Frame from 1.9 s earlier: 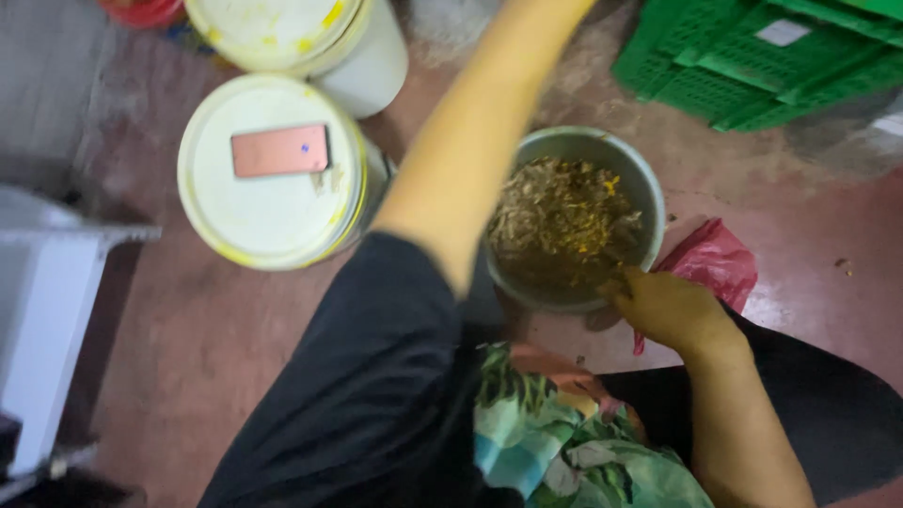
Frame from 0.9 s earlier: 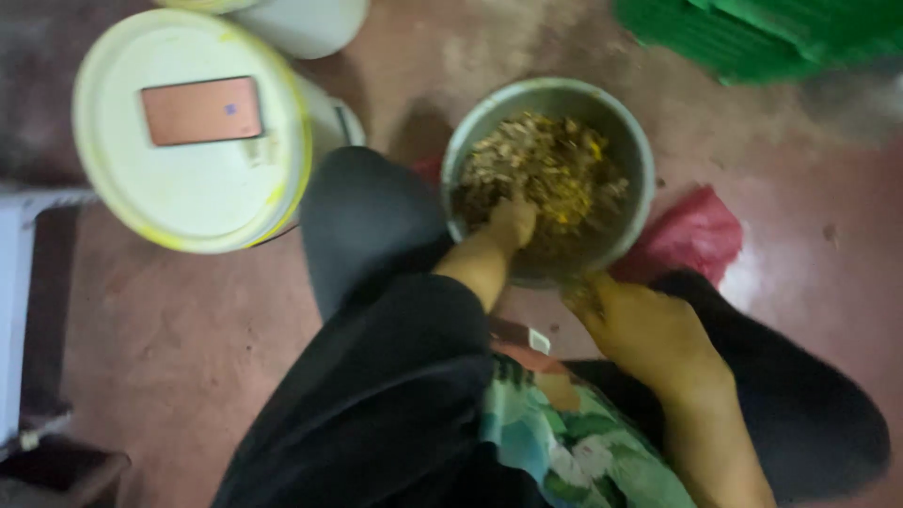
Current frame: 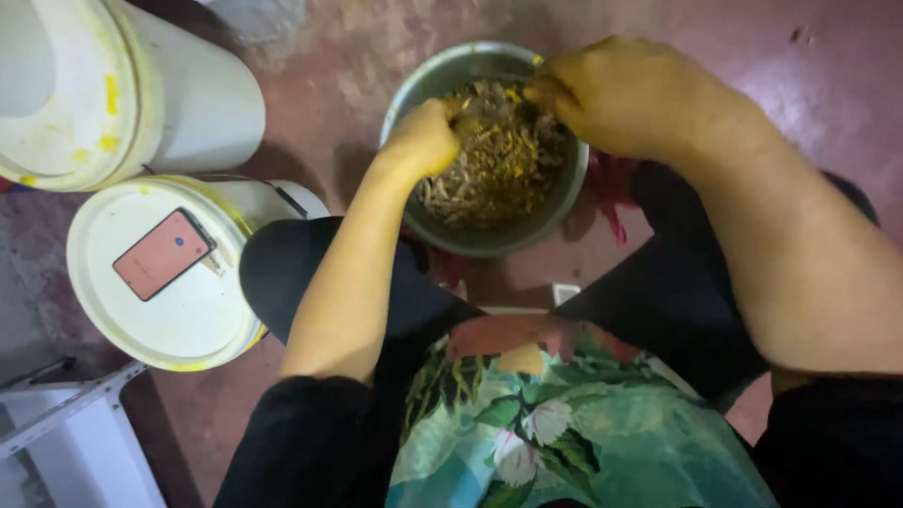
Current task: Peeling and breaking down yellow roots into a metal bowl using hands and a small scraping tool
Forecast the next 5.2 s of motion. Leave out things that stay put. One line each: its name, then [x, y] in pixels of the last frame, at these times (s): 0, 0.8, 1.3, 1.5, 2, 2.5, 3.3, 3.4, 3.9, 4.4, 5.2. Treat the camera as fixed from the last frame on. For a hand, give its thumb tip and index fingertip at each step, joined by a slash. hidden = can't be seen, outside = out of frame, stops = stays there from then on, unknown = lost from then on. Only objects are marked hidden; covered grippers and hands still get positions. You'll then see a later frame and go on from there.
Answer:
small knife with wooden handle: [511, 79] [545, 114] [538, 119] [539, 121] [541, 124] [539, 132] [537, 117] [525, 143] [527, 152] [511, 157] [468, 125]
left hand: [464, 127]/[464, 119] [472, 161]/[477, 146] [469, 177]/[444, 156] [481, 190]/[470, 170] [445, 182]/[445, 170] [437, 178]/[437, 171] [461, 139]/[453, 123] [446, 163]/[434, 148] [440, 198]/[433, 190] [452, 185]/[439, 180] [419, 102]/[427, 86]
right hand: [538, 93]/[550, 99] [596, 129]/[595, 134] [576, 144]/[585, 136] [577, 154]/[592, 142] [572, 136]/[585, 138] [561, 141]/[589, 143] [555, 138]/[574, 129] [542, 153]/[563, 148] [541, 172]/[562, 166] [520, 173]/[544, 169] [479, 159]/[486, 133]

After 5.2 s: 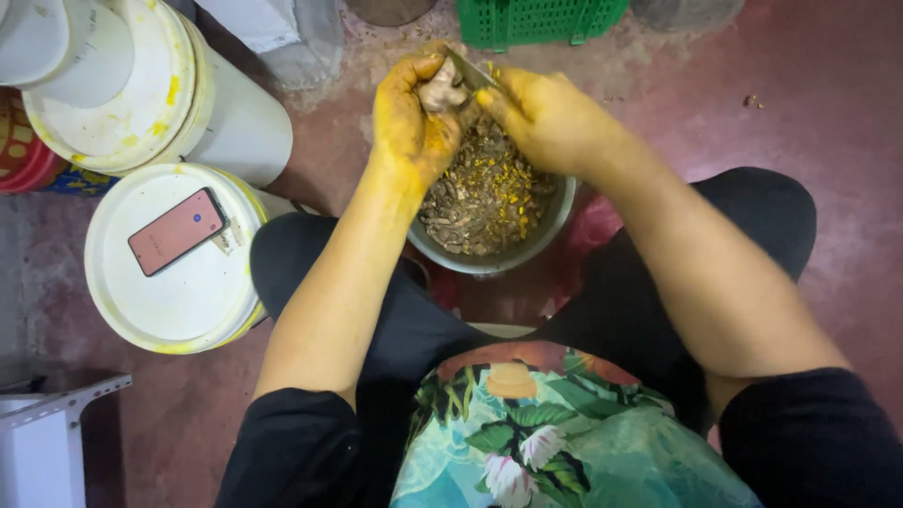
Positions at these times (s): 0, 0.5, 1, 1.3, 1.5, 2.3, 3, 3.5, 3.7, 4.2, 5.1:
small knife with wooden handle: [477, 76] [509, 93] [479, 146] [473, 141] [475, 140] [479, 134] [475, 124] [495, 108] [489, 94] [486, 99] [494, 91]
knobby turmeric root: [442, 90] [483, 98] [474, 131] [468, 130] [464, 138] [468, 138] [468, 89] [477, 99] [482, 104] [476, 104] [466, 106]
left hand: [438, 65]/[446, 52] [430, 46]/[511, 60] [427, 86]/[498, 96] [421, 92]/[491, 99] [420, 98]/[488, 104] [427, 97]/[497, 104] [445, 65]/[445, 30] [454, 48]/[462, 30] [459, 58]/[508, 104] [473, 83]/[509, 108] [464, 72]/[479, 111]
right hand: [484, 100]/[492, 92] [516, 125]/[525, 124] [489, 158]/[498, 169] [485, 160]/[495, 171] [486, 156]/[494, 168] [489, 148]/[499, 159] [486, 132]/[505, 135] [503, 118]/[500, 84] [498, 107]/[493, 72] [492, 104]/[491, 84] [513, 102]/[509, 79]

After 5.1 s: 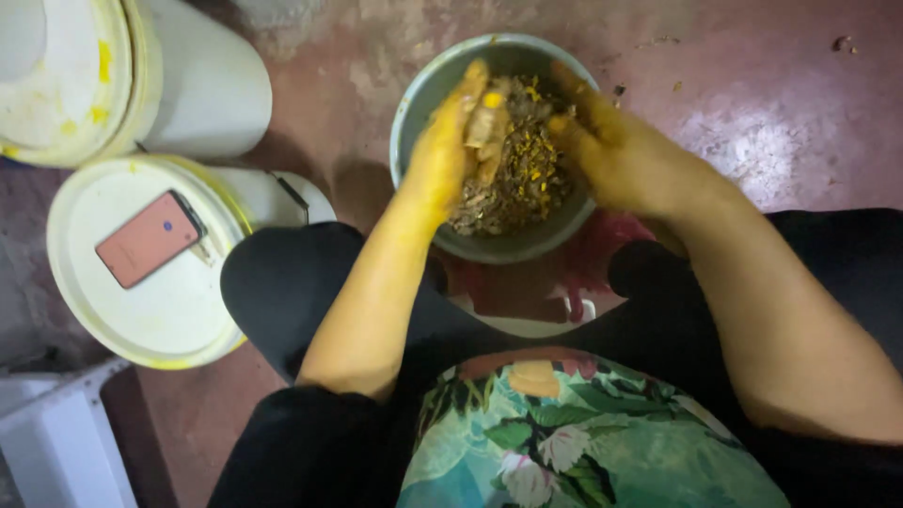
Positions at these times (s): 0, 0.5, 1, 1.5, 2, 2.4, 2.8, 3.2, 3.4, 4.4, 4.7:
small knife with wooden handle: [536, 94] [515, 99] [463, 141] [483, 112] [478, 113] [475, 114] [472, 114] [461, 128] [472, 126] [451, 170] [443, 167]
knobby turmeric root: [485, 121] [461, 104] [481, 122] [486, 121] [482, 129] [489, 135] [490, 135] [451, 124] [459, 129] [478, 141] [476, 140]
left hand: [484, 78]/[503, 123] [432, 62]/[493, 72] [447, 65]/[515, 62] [472, 73]/[502, 39] [433, 57]/[483, 112] [450, 73]/[506, 94] [458, 77]/[487, 95] [423, 54]/[458, 98] [452, 75]/[470, 92] [478, 100]/[484, 116] [470, 102]/[476, 113]
right hand: [551, 120]/[543, 72] [547, 116]/[546, 99] [505, 154]/[496, 109] [534, 134]/[511, 109] [515, 155]/[502, 85] [514, 158]/[502, 121] [525, 139]/[507, 103] [517, 145]/[504, 153] [519, 143]/[526, 150] [487, 178]/[509, 159] [485, 177]/[506, 167]

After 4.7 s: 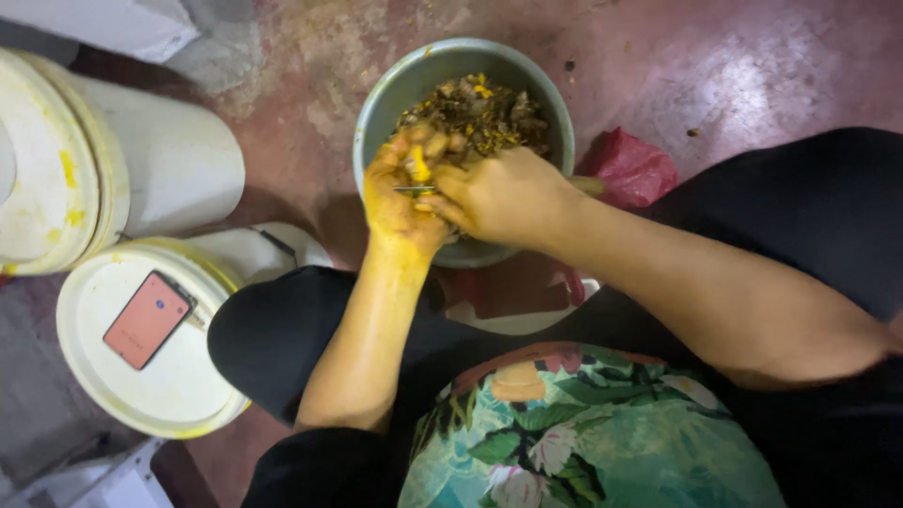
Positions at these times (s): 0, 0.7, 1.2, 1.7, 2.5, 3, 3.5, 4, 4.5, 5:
small knife with wooden handle: [418, 188] [448, 170] [448, 170] [448, 170] [448, 170] [448, 170] [448, 170] [449, 172] [481, 63] [497, 66]
knobby turmeric root: [419, 165] [420, 151] [418, 168] [427, 171] [394, 66] [399, 28] [396, 74] [373, 77] [364, 76] [464, 140]
left hand: [404, 131]/[412, 141] [410, 112]/[410, 88] [418, 132]/[423, 113] [427, 133]/[432, 115] [397, 77]/[379, 33] [414, 31]/[411, 29] [406, 62]/[410, 62] [370, 89]/[366, 46] [355, 70]/[371, 38] [443, 140]/[454, 88]
right hand: [429, 202]/[450, 186] [541, 91]/[523, 81] [722, 193]/[746, 187] [676, 156]/[708, 127] [679, 71]/[689, 56] [534, 94]/[561, 90] [498, 166]/[511, 158] [467, 219]/[476, 182] [506, 96]/[501, 91] [490, 178]/[519, 118]

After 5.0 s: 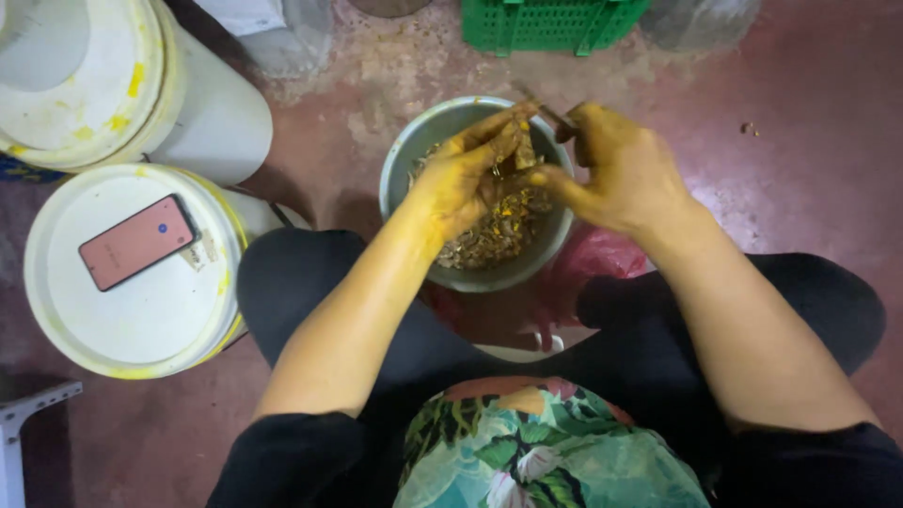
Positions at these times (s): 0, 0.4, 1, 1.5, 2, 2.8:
small knife with wooden handle: [547, 111] [531, 142] [577, 132] [582, 138] [576, 155] [522, 144]
knobby turmeric root: [523, 144] [535, 146] [549, 154] [549, 151] [545, 156] [533, 140]
left hand: [512, 136]/[526, 106] [529, 140]/[546, 113] [545, 137]/[560, 115] [540, 133]/[555, 112] [543, 152]/[558, 132] [525, 142]/[538, 114]
right hand: [536, 176]/[568, 140] [527, 184]/[563, 156] [537, 174]/[569, 152] [544, 165]/[573, 150] [538, 183]/[572, 160] [520, 183]/[567, 157]

